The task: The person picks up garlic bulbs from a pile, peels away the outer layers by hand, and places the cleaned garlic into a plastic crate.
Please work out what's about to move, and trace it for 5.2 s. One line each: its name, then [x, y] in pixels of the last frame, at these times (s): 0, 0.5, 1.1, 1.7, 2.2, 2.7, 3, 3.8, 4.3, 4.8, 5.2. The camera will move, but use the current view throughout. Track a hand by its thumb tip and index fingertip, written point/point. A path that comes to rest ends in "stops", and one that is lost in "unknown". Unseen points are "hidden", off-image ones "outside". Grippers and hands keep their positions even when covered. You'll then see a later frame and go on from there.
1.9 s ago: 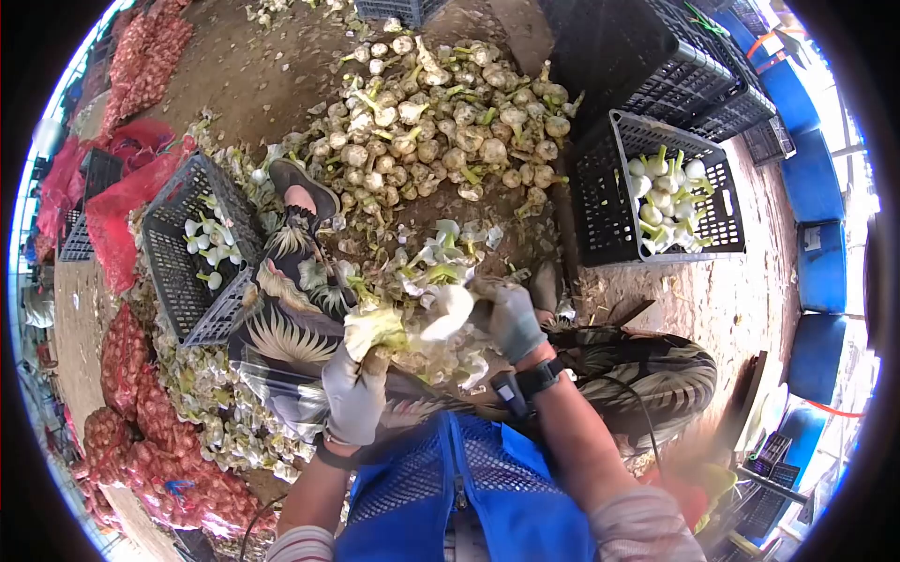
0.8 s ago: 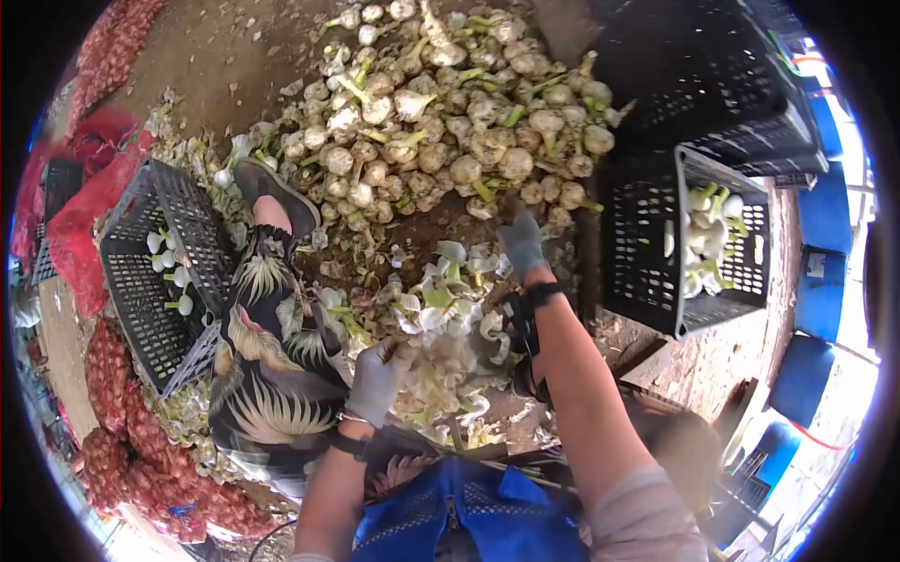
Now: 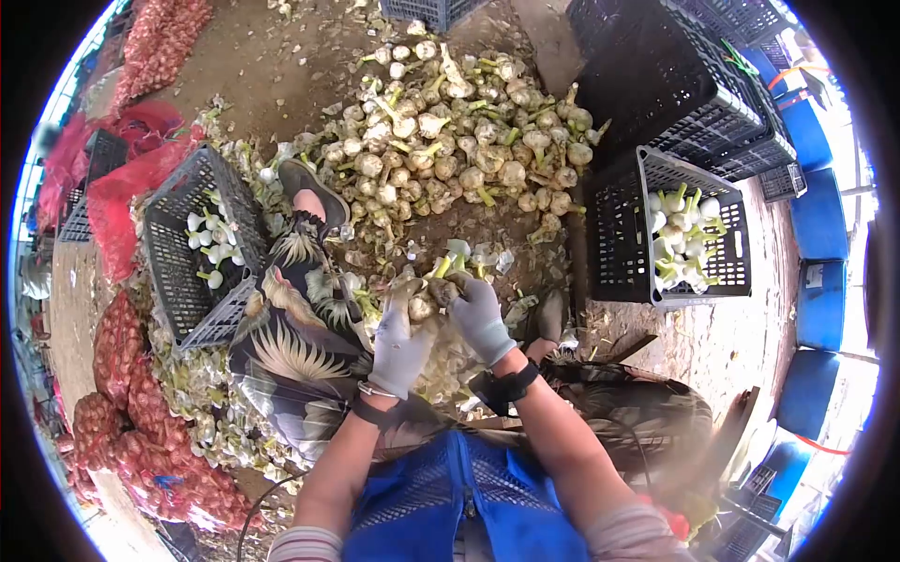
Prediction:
garlic bulb with long stem: [420, 306] [420, 325] [427, 361] [489, 307] [451, 319] [458, 328] [473, 316] [437, 321] [421, 326] [426, 324] [424, 319]
left hand: [423, 315]/[416, 279] [426, 355]/[422, 308] [415, 335]/[450, 354] [365, 342]/[380, 322] [436, 338]/[445, 314] [435, 345]/[448, 328] [443, 368]/[431, 366] [436, 332]/[433, 304] [403, 312]/[415, 304] [416, 315]/[420, 304] [418, 317]/[421, 308]
right hand: [445, 286]/[443, 280] [455, 321]/[451, 307] [452, 342]/[440, 323] [522, 300]/[511, 296] [466, 342]/[465, 318] [481, 326]/[477, 311] [502, 314]/[496, 304] [466, 326]/[456, 333] [471, 335]/[465, 330] [454, 343]/[442, 335] [445, 336]/[433, 330]

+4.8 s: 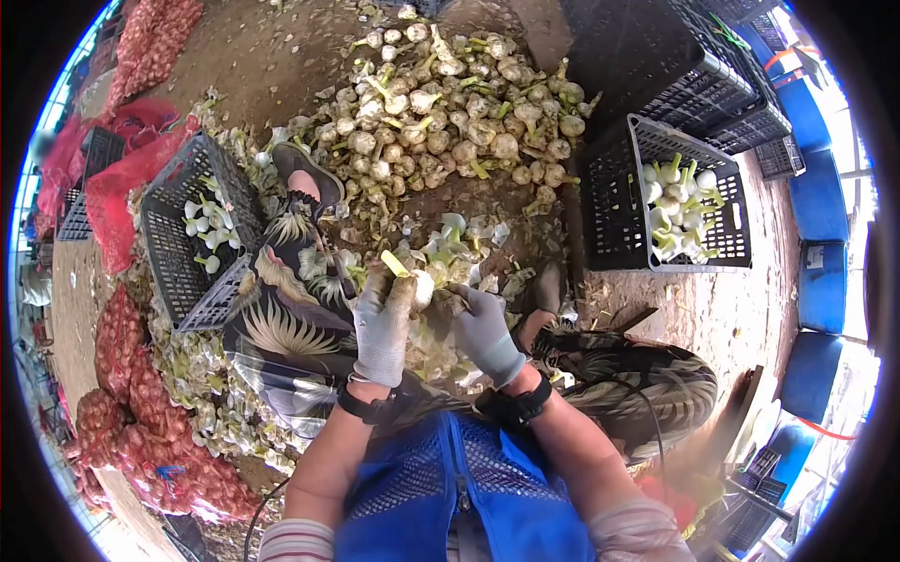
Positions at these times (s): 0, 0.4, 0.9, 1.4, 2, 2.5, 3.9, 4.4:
garlic bulb with long stem: [418, 288] [416, 284] [413, 282] [419, 284] [389, 275] [392, 271] [666, 166] hidden
large garlic bulb with green stem: [554, 174] [554, 174] [554, 174] [554, 174] [554, 174] [554, 174] [554, 174] [530, 187]
left hand: [406, 277]/[411, 266] [409, 278]/[412, 270] [392, 277]/[405, 260] [409, 277]/[422, 261] [352, 265]/[373, 255] [369, 270]/[379, 249] [439, 274]/[449, 267] [445, 262]/[439, 236]
right hand: [446, 305]/[434, 298] [437, 299]/[426, 295] [451, 292]/[436, 286] [439, 303]/[429, 294] [442, 289]/[432, 289] [431, 284]/[420, 292] [627, 193]/[613, 176] [544, 188]/[545, 180]

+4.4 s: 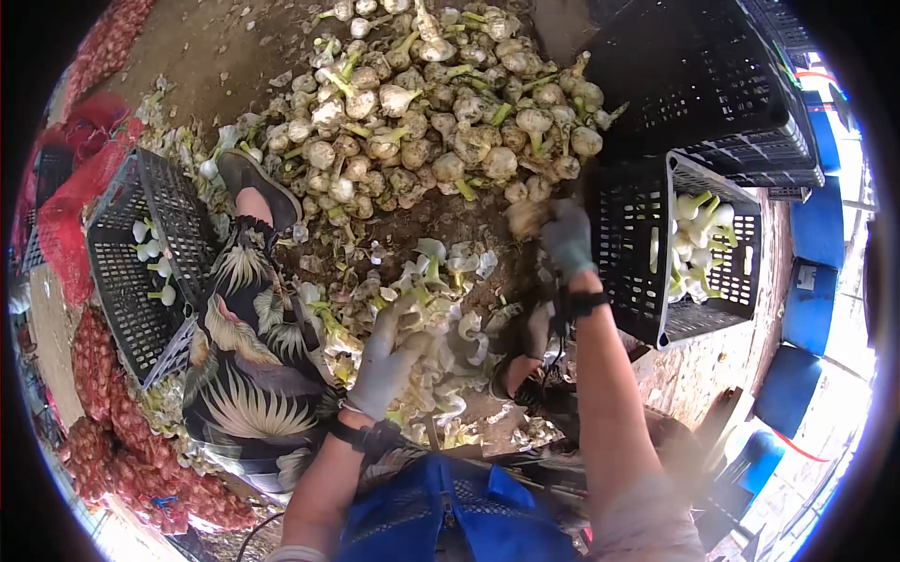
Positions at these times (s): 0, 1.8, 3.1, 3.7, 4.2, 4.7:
large garlic bulb with green stem: [527, 218] [419, 429] hidden hidden hidden hidden
garlic bulb with ragged skin: [543, 228] [543, 228] [543, 228] [543, 228] [537, 213] [440, 315]
left hand: [422, 339]/[415, 300] [395, 405]/[406, 381] [431, 393]/[428, 374] [409, 375]/[409, 362] [397, 338]/[395, 328] [444, 364]/[425, 318]
right hand: [545, 222]/[547, 210] [451, 414]/[436, 395] [422, 381]/[413, 340] [410, 371]/[402, 341] [527, 229]/[527, 215] [444, 322]/[440, 318]

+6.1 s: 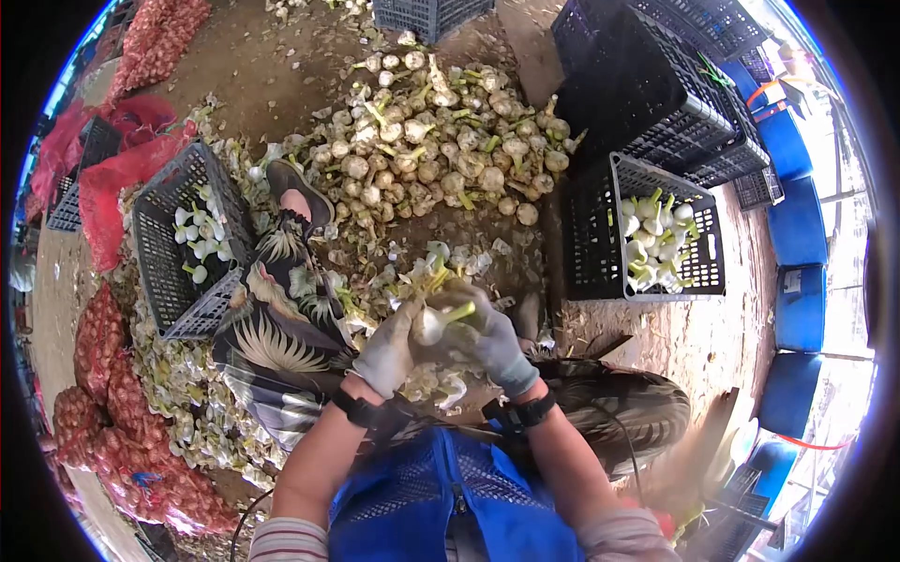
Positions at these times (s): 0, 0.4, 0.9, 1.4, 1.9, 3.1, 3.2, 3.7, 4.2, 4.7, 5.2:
garlic bulb with ragged skin: [429, 326] [465, 304] [465, 308] [471, 315] [424, 327] hidden hidden hidden hidden hidden hidden
round garlic bulb with green stem: [527, 214] [527, 214] [527, 214] [527, 214] [527, 214] [527, 214] [527, 214] [530, 209] [404, 280] [395, 296] [393, 320]
left hand: [437, 329]/[431, 290] [417, 352]/[395, 339] [432, 336]/[414, 298] [394, 302]/[385, 291] [418, 329]/[421, 316] [345, 313]/[345, 308] [348, 312]/[351, 309] [392, 281]/[399, 288] [414, 277]/[404, 262] [399, 304]/[390, 270] [369, 289]/[411, 302]
right hand: [456, 319]/[448, 293] [486, 291]/[478, 286] [495, 295]/[465, 286] [492, 305]/[471, 292] [457, 308]/[439, 299] [279, 304]/[266, 287] [402, 290]/[392, 276] [523, 217]/[528, 200] [434, 284]/[430, 267] [430, 295]/[423, 283] [434, 317]/[415, 293]

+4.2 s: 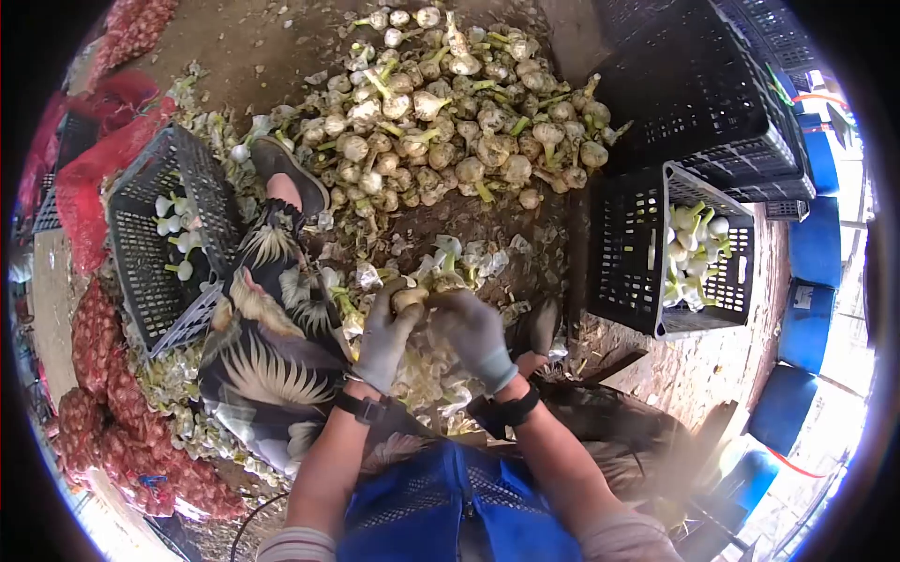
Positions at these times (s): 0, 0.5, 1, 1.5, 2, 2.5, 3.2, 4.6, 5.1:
round garlic bulb with green stem: [409, 301] [396, 333] [395, 372] [429, 377] [432, 358] [437, 389] [635, 324] hidden hidden
small garlic bulb: [530, 198] [530, 198] [530, 198] [530, 198] [530, 198] [530, 198] [530, 198] [413, 323] [396, 348]
left hand: [421, 306]/[410, 281] [403, 353]/[392, 306] [366, 347]/[418, 355] [405, 346]/[425, 335] [401, 363]/[397, 331] [411, 387]/[420, 365] [439, 381]/[437, 367] [416, 376]/[402, 323] [366, 343]/[397, 338]
right hand: [444, 313]/[440, 291] [440, 334]/[432, 316] [445, 368]/[423, 344] [458, 364]/[448, 353] [457, 368]/[451, 350] [458, 378]/[452, 366] [619, 327]/[600, 308] [441, 344]/[432, 325] [440, 374]/[414, 354]

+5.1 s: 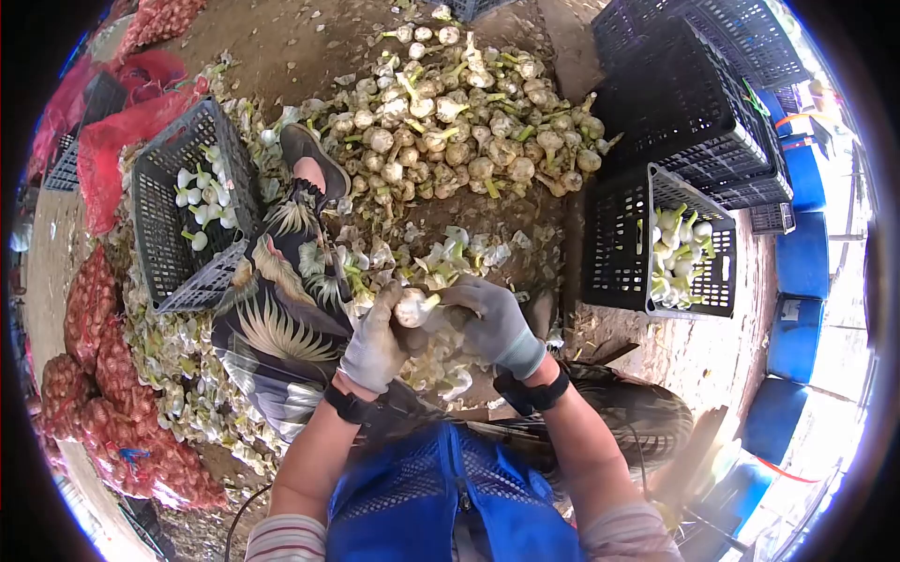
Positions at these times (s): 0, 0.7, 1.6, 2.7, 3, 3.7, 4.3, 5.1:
small garlic bulb: [412, 309] [441, 326] [448, 333] [460, 298] [243, 252] hidden hidden hidden
garlic bulb with short green stem: hidden hidden hidden hidden hidden [449, 219] [440, 231] [432, 356]
left hand: [393, 288]/[419, 290] [430, 305]/[445, 302] [426, 331]/[438, 316] [419, 322]/[417, 289] [246, 256]/[267, 230] [403, 261]/[405, 249] [406, 267]/[401, 252] [428, 364]/[431, 320]
right hand: [459, 319]/[439, 296] [462, 330]/[459, 308] [476, 330]/[467, 319] [474, 308]/[469, 290] [417, 250]/[414, 227] [456, 227]/[452, 208] [446, 226]/[445, 215] [463, 361]/[457, 328]

